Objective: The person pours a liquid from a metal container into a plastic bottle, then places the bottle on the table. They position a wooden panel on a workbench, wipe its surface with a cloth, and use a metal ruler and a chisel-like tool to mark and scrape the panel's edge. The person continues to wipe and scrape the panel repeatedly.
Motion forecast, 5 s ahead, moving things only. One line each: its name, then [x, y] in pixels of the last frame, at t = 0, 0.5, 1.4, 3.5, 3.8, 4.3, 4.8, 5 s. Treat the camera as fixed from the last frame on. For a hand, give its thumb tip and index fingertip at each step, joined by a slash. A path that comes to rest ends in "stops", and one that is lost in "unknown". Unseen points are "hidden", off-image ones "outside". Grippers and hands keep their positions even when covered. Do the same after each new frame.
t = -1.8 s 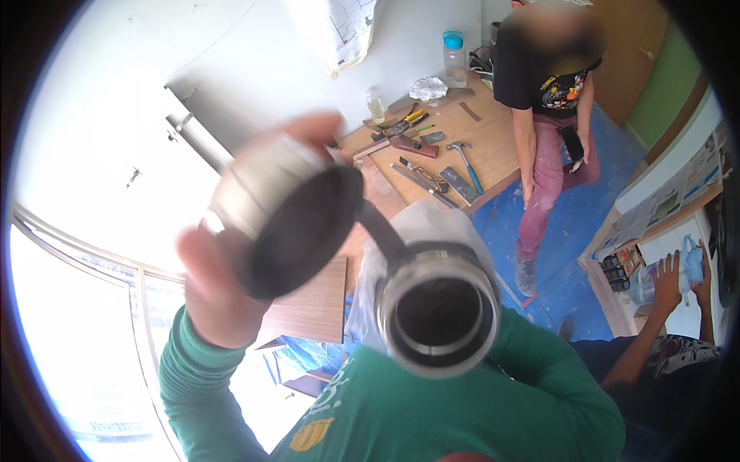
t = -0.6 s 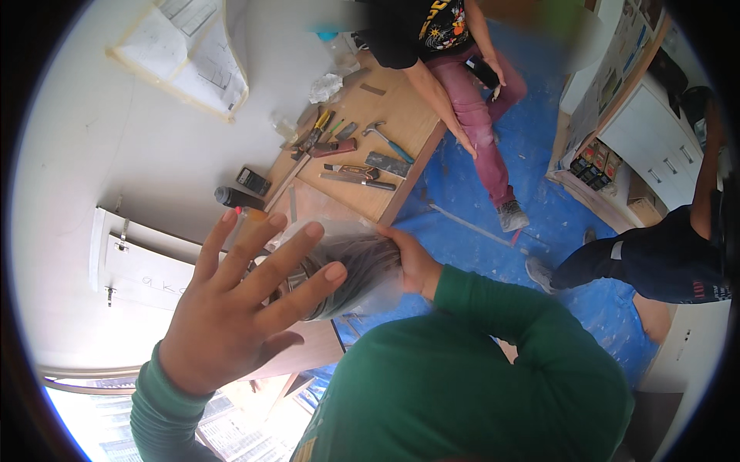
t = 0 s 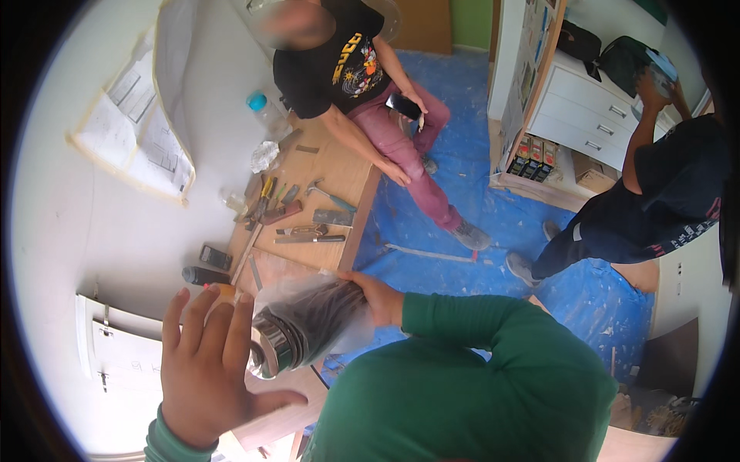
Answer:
metal flask wrapped in a plastic bag: [312, 323] [323, 322] [291, 373] [222, 234] stops
left hand: [278, 386]/[251, 303] [279, 398]/[260, 345] [222, 433]/[202, 406] [203, 242]/[205, 249] [244, 284]/[247, 289] [390, 429]/[396, 433] [365, 404]/[373, 412] [358, 398]/[361, 406]
right hand: [341, 271]/[327, 287] [326, 291]/[311, 304] [278, 334]/[273, 349] [402, 264]/[414, 268] [387, 274]/[393, 291] [317, 242]/[327, 238] [334, 275]/[339, 273] [396, 265]/[402, 261]

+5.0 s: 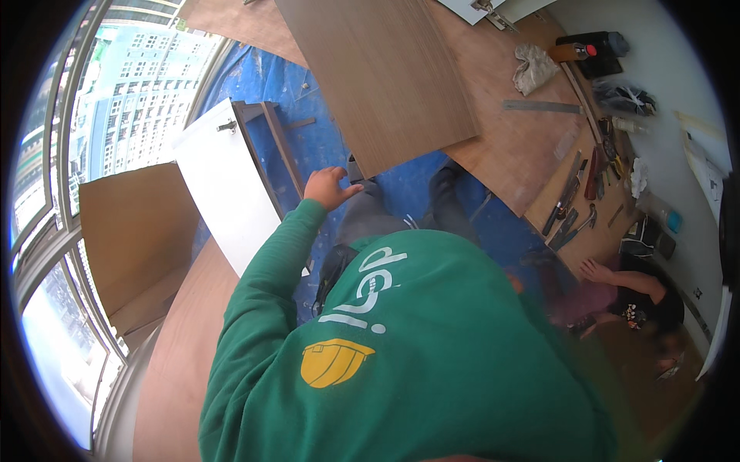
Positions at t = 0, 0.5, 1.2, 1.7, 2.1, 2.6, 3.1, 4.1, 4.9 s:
left hand: [360, 185]/[342, 176] [371, 183]/[351, 181] [314, 186]/[312, 179] [337, 167]/[335, 164] [314, 191]/[316, 192] [305, 229]/[313, 228] [325, 218]/[340, 223] [315, 176]/[304, 180] [268, 171]/[274, 170]
right hand: [496, 272]/[495, 275] [475, 259]/[472, 258] [475, 252]/[473, 255] [461, 249]/[458, 252] [472, 263]/[468, 267] [499, 235]/[495, 237] [495, 241]/[494, 243] [464, 248]/[461, 252] [349, 273]/[347, 273]

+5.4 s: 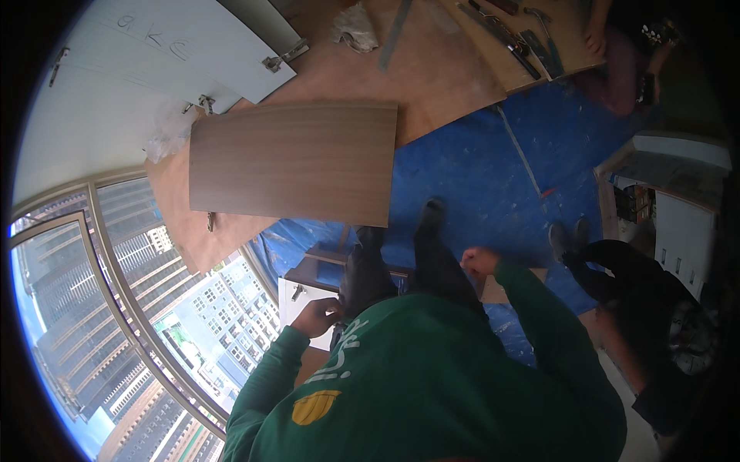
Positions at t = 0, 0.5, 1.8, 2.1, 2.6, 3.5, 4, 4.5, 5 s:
brown wood-grain panel: [291, 162] [302, 165] [306, 189] stops
flat metal ruler: [395, 31] [395, 31] [395, 31] [395, 31] [395, 31] hidden hidden hidden [438, 33]
left hand: [340, 312]/[342, 310] [318, 129]/[312, 117] [356, 110]/[340, 92] [352, 112]/[337, 94] [352, 113]/[337, 96] [357, 110]/[341, 92] unknown
right hand: [458, 264]/[461, 267] [385, 164]/[379, 170] [426, 183]/[411, 198] [498, 116]/[496, 130] [477, 60]/[480, 62] [408, 39]/[418, 31] [405, 30]/[413, 29] [417, 27]/[427, 19] [451, 47]/[455, 42]

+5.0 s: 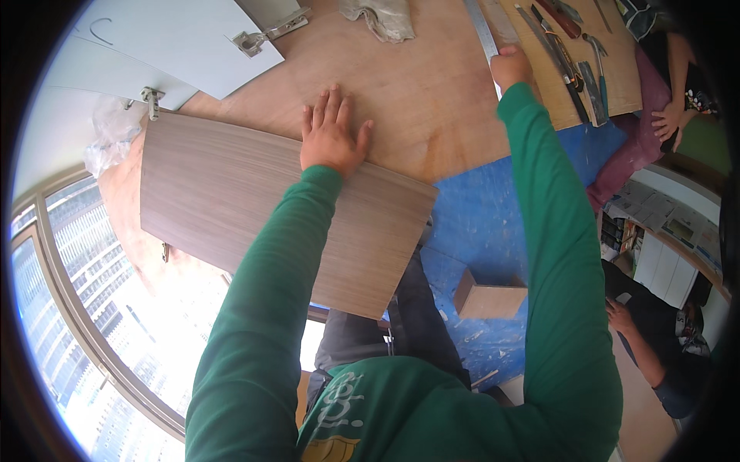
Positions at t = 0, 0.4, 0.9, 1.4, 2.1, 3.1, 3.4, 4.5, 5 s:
stained off-white rag: [379, 16] [379, 16] [396, 7] [483, 117] [492, 183] [430, 218] [413, 257] [420, 236] [411, 270]
flat metal ruler: [483, 35] [503, 110] stops
right hand: [497, 58]/[502, 51] [419, 7]/[421, 6] [418, 2]/[417, 2] [502, 135]/[493, 112] [540, 178]/[506, 162] [428, 218]/[422, 225] [416, 248]/[409, 248] [424, 236]/[424, 235] [411, 263]/[410, 262]

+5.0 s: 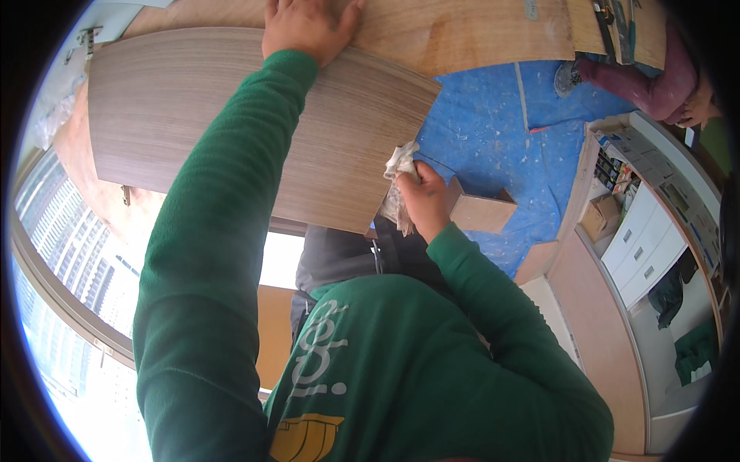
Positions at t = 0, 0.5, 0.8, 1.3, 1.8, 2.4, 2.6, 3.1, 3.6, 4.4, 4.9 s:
stained off-white rag: [400, 177] [417, 140] [423, 137] [408, 165] [417, 146] [433, 115] [426, 126] [422, 134] [433, 110] [376, 220] [398, 184]
right hand: [401, 169]/[399, 167] [411, 127]/[408, 129] [421, 122]/[413, 126] [410, 147]/[403, 148] [421, 118]/[417, 117] [439, 86]/[431, 86] [428, 101]/[422, 101] [427, 104]/[421, 107] [435, 89]/[430, 89] [368, 221]/[371, 217] [395, 179]/[395, 180]

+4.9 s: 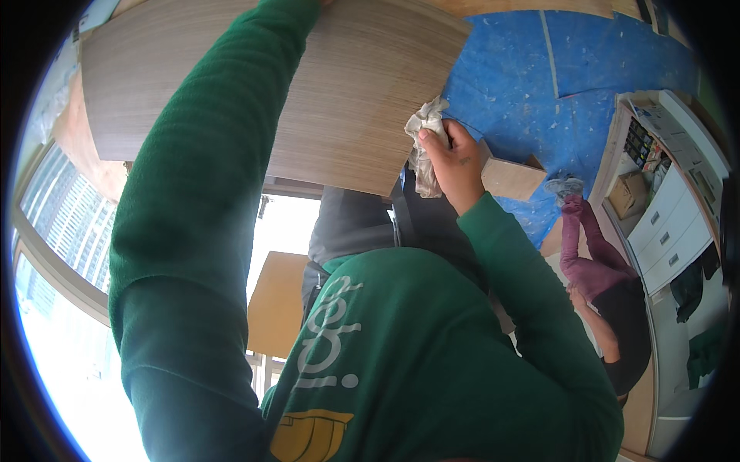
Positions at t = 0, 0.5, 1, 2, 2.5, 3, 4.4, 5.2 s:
stained off-white rag: [425, 139] [415, 164] [431, 137] [397, 190] [436, 116] [402, 181] hidden hidden
right hand: [422, 133]/[422, 134] [415, 149]/[411, 152] [426, 130]/[421, 128] [398, 192]/[409, 193] [430, 115]/[432, 115] [404, 186]/[414, 183] unknown

